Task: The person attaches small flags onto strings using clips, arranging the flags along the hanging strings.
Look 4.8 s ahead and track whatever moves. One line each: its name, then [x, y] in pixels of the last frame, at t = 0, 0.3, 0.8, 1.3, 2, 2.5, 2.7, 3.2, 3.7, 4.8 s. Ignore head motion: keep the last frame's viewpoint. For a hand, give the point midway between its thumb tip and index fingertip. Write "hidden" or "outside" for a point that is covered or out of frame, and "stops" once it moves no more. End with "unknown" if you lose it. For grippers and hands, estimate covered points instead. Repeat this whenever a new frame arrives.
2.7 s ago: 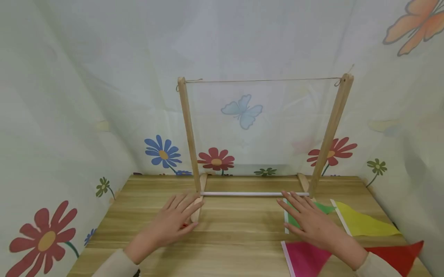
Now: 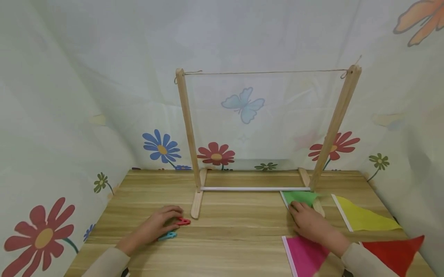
green triangular flag: [298, 200] [298, 199] [298, 199] [299, 198] [294, 197] [289, 205] [288, 205] [280, 197] [281, 192] [284, 173]
red clothespin: [182, 221] [185, 220] [186, 220] [188, 219] [191, 212] [197, 204] [199, 202] [203, 194] [211, 188] [218, 143]
left hand: [179, 219] [181, 217] [182, 217] [184, 217] [187, 211] [193, 203] [195, 200] [198, 192] [205, 188] [212, 144]
right hand: [286, 212] [284, 207] [283, 208] [281, 207] [281, 201] [281, 198] [280, 195] [277, 186] [280, 179] [287, 162]

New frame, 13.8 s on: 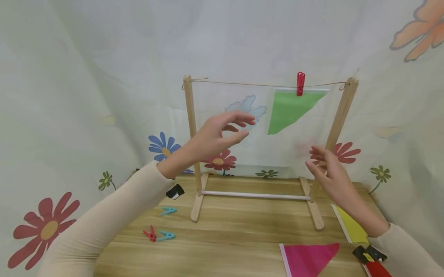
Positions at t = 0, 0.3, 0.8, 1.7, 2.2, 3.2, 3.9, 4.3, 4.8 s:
pink triangular flag: [306, 258] [306, 258] [306, 258] [306, 258] [306, 258] [308, 255] [305, 240] [301, 234] [297, 231]
left hand: [246, 128] [228, 143] [203, 170] [184, 185] [182, 196] [164, 228] [165, 229] stops
right hand: [302, 154] [304, 161] [304, 178] [296, 195] [288, 214] [277, 271] [281, 255] [285, 249] [286, 240]

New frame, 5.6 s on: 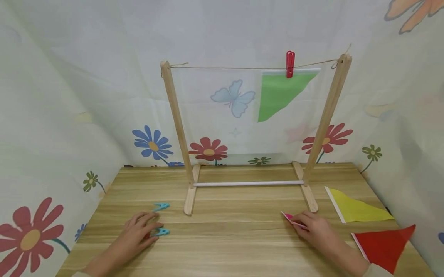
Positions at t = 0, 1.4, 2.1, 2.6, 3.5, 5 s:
pink triangular flag: [292, 219] [285, 214] [280, 207] [276, 207] [262, 201] [259, 180]
light blue clothespin: [162, 232] [172, 224] [193, 210] [203, 201] [211, 191] [219, 160]
left hand: [159, 229] [170, 222] [190, 209] [199, 199] [207, 190] [214, 162]
right hand: [286, 221] [281, 220] [278, 210] [274, 202] [265, 194] [263, 173]

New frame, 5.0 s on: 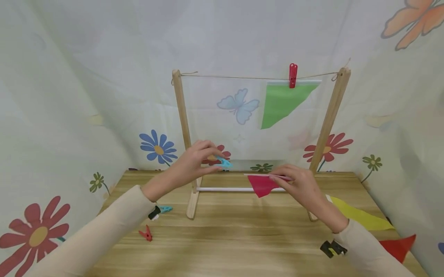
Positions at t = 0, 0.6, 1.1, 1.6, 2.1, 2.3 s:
pink triangular flag: [262, 184] [260, 176] [259, 172] [262, 169] [260, 165] [258, 160]
light blue clothespin: [224, 163] [223, 151] [228, 140] [235, 141] [237, 130] [239, 125]
left hand: [219, 165] [217, 151] [221, 143] [229, 143] [231, 132] [232, 127]
right hand: [265, 177] [263, 170] [261, 165] [262, 161] [261, 153] [260, 148]

